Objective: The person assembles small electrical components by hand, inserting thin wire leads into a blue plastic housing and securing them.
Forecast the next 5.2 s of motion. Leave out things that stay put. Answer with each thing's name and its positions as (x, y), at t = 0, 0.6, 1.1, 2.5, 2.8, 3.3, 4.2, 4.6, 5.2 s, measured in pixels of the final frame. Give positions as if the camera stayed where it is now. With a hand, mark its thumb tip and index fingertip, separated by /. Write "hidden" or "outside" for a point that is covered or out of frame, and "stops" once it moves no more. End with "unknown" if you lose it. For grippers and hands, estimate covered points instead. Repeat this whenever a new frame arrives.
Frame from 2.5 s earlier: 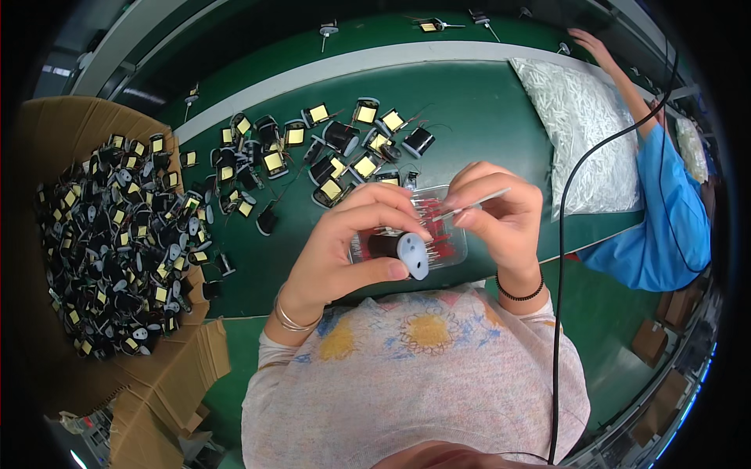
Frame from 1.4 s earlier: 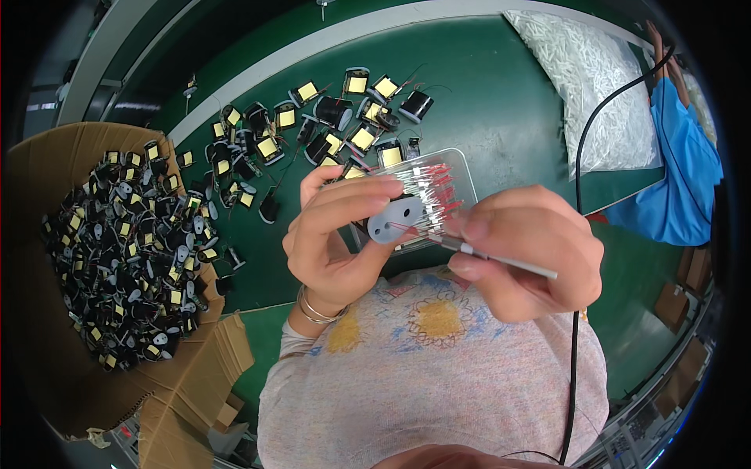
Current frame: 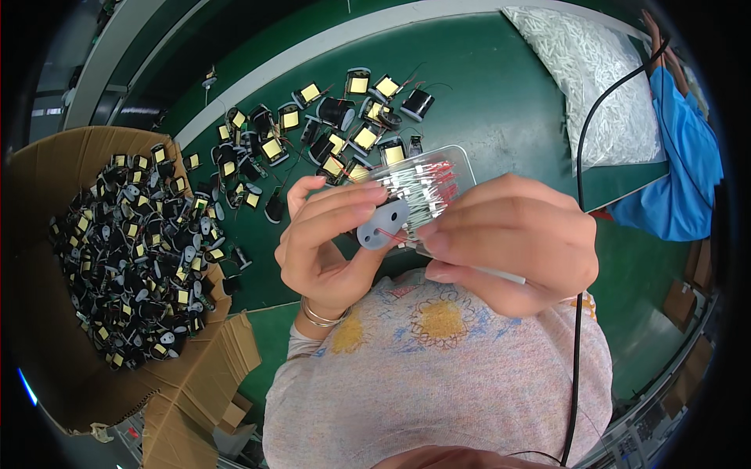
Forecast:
black housing with blue-grey end cap: hidden (377, 228) (380, 231) (375, 220) (374, 214) (368, 97) (325, 20) stops
white stem with red wire leads: (472, 265) (461, 277) (420, 253) (404, 216) (405, 211) (414, 82) (347, 9) stops
black housing with blue-grey end cap: (358, 82) (358, 82) (358, 82) (358, 82) (358, 82) (358, 82) (375, 74) (312, 88) (354, 221)
right hand: (435, 264)/(437, 235) (440, 268)/(433, 252) (469, 278)/(434, 256) (442, 227)/(413, 207) (444, 206)/(416, 201) (420, 83)/(396, 68) (436, 172)/(429, 155) (416, 192)/(407, 187) (444, 194)/(431, 183)

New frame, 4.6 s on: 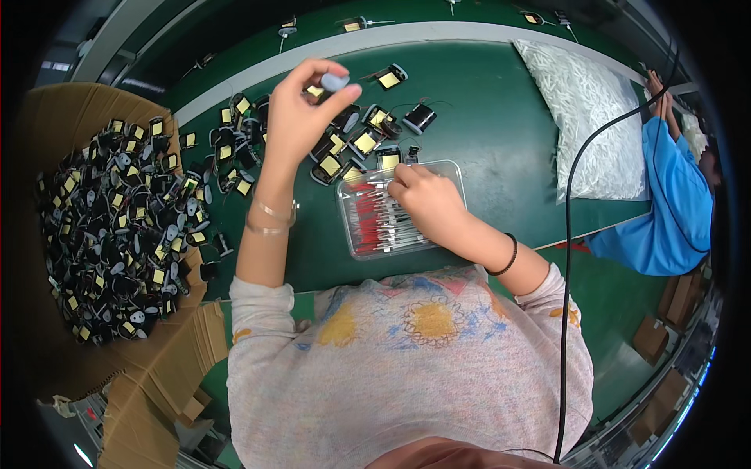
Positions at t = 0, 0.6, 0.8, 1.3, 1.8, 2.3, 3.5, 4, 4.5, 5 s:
black housing with blue-grey end cap: (326, 84) (348, 213) (385, 226) (401, 239) (394, 211) (407, 227) (404, 226) (396, 229) (402, 232) (406, 231)
white stem with red wire leads: hidden hidden (463, 181) (465, 201) (526, 191) (483, 262) (450, 278) (443, 286) (456, 266) (449, 273)
left hand: (356, 89)/(345, 76) (364, 239)/(362, 201) (398, 253)/(398, 218) (407, 282)/(422, 236) (416, 244)/(411, 197) (418, 243)/(405, 210) (408, 238)/(385, 212) (403, 238)/(374, 212) (406, 241)/(380, 213) (409, 245)/(385, 214)
right hand: (407, 200)/(399, 194) (438, 203)/(427, 191) (458, 207)/(441, 188) (444, 226)/(441, 198) (500, 206)/(514, 168) (463, 265)/(485, 238) (448, 279)/(461, 255) (452, 289)/(450, 273) (456, 267)/(455, 244) (455, 266)/(455, 248)

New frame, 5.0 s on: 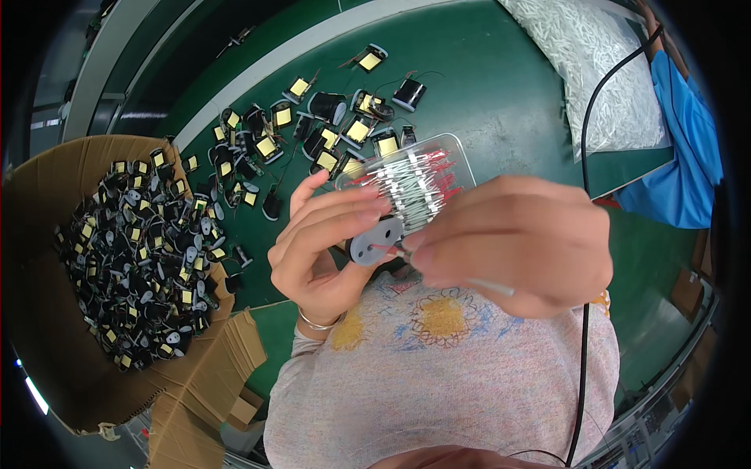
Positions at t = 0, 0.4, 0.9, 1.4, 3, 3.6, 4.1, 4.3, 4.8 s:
black housing with blue-grey end cap: (372, 240) (370, 240) (372, 230) (362, 227) (272, 6) stops
white stem with red wire leads: (446, 269) (429, 267) (397, 229) (399, 216) (236, 22) stops
black housing with blue-grey end cap: (370, 59) (370, 59) (370, 59) (370, 59) (354, 55) (324, 176) (369, 204) (373, 207) (368, 213)
white stem with red wire leads: hidden hidden hidden hidden hidden (434, 169) (506, 182) (498, 201) (458, 221)
left hand: (402, 241)/(368, 214) (401, 243)/(366, 214) (395, 243)/(358, 231) (407, 227)/(367, 215) (368, 60)/(353, 46) (355, 181)/(308, 150) (385, 208)/(357, 177) (395, 213)/(360, 182) (385, 212)/(353, 193)
right hand: (447, 263)/(436, 249) (420, 265)/(417, 250) (446, 243)/(420, 221) (446, 200)/(428, 201) (429, 176)/(421, 166) (433, 186)/(418, 153) (465, 213)/(484, 167) (455, 218)/(476, 177) (437, 227)/(444, 201)

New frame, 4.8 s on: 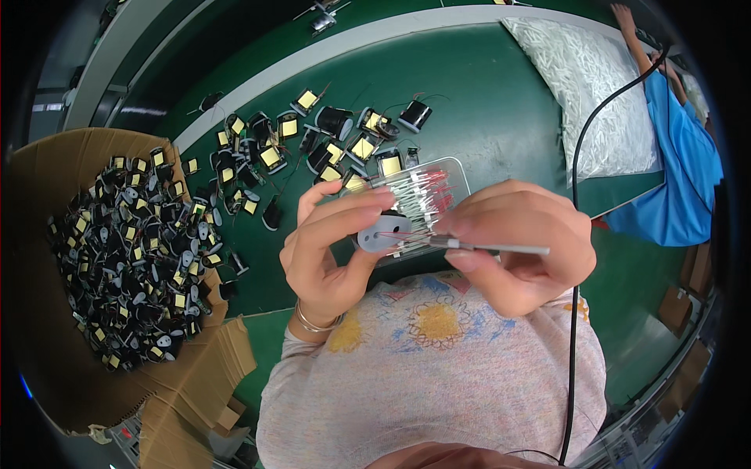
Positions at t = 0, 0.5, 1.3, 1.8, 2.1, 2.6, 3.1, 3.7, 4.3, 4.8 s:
black housing with blue-grey end cap: (381, 232) (381, 230) (384, 237) (386, 241) (388, 256) (394, 254) (385, 232) (379, 157) (397, 198) (361, 65)
white stem with red wire leads: (469, 245) (469, 279) (494, 289) (483, 296) (457, 275) (432, 257) (425, 224) (443, 136) (412, 299) (380, 91)
left hand: (395, 231)/(369, 213) (381, 226)/(362, 211) unknown
right hand: (449, 249)/(460, 227) (443, 270)/(439, 251) (445, 271)/(438, 254) (447, 273)/(430, 258) (429, 252)/(421, 239) (462, 233)/(441, 222) (447, 200)/(436, 199) (453, 174)/(439, 77) (430, 210)/(418, 190) (439, 139)/(447, 102)

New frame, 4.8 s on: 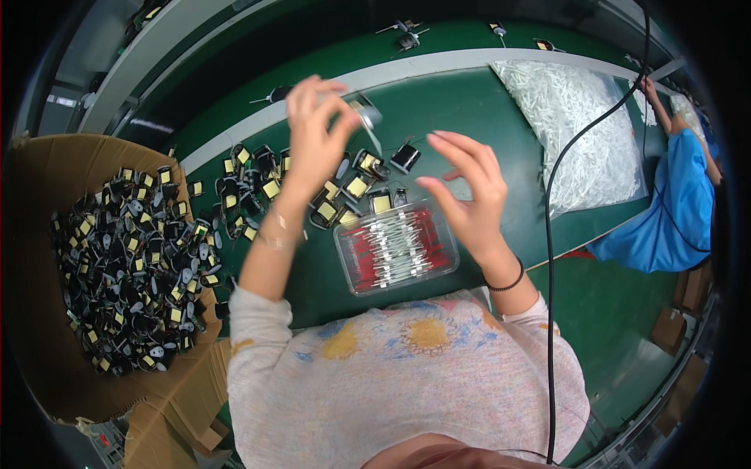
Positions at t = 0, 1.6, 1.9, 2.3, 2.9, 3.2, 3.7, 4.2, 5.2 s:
black housing with blue-grey end cap: (358, 113) (328, 68) stops
white stem with red wire leads: (373, 137) (308, 77) stops
black housing with blue-grey end cap: (406, 157) (370, 236) (383, 244) (372, 270) (387, 280) (391, 284) (388, 267) (387, 273) (374, 277)
white stem with red wire leads: hidden (444, 238) (440, 235) (453, 221) (447, 233) (469, 224) (450, 306) (437, 317) (416, 310)
left hand: (359, 119)/(345, 115) (380, 255)/(359, 219) (402, 260)/(402, 218) (384, 293)/(398, 251) (391, 304)/(419, 266) (400, 305)/(422, 269) (411, 282)/(389, 245) (403, 281)/(386, 250) (391, 289)/(369, 258)
right hand: (423, 182)/(430, 149) (435, 247)/(419, 235) (448, 232)/(424, 231) (456, 224)/(440, 206) (429, 248)/(426, 238) (450, 237)/(458, 220) (448, 302)/(468, 308) (453, 320)/(459, 327) (433, 316)/(438, 313)

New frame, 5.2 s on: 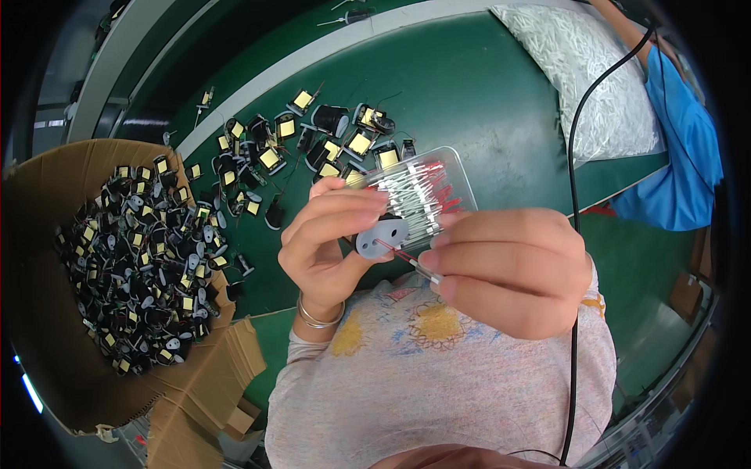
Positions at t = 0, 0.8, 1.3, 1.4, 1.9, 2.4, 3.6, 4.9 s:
black housing with blue-grey end cap: (377, 238) (376, 234) (381, 235) (382, 240) (382, 235) (374, 237) (309, 36) (301, 23)
white stem with red wire leads: (429, 276) (436, 270) (424, 264) (416, 249) (416, 234) (413, 233) (326, 18) (324, 16)
black housing with blue-grey end cap: (366, 116) (366, 116) (366, 116) (366, 116) (366, 116) (366, 116) (366, 116) (331, 134)
left hand: (400, 252)/(371, 217) (398, 250)/(352, 221) (398, 244)/(358, 219) (400, 247)/(370, 219) (399, 241)/(373, 220) (405, 236)/(375, 219) (309, 42)/(298, 31) (333, 147)/(315, 113)
right hand: (451, 281)/(457, 277) (440, 277)/(450, 276) (428, 269)/(434, 265) (435, 250)/(431, 248) (452, 241)/(437, 225) (449, 232)/(432, 218) (439, 140)/(443, 89) (423, 193)/(408, 185)

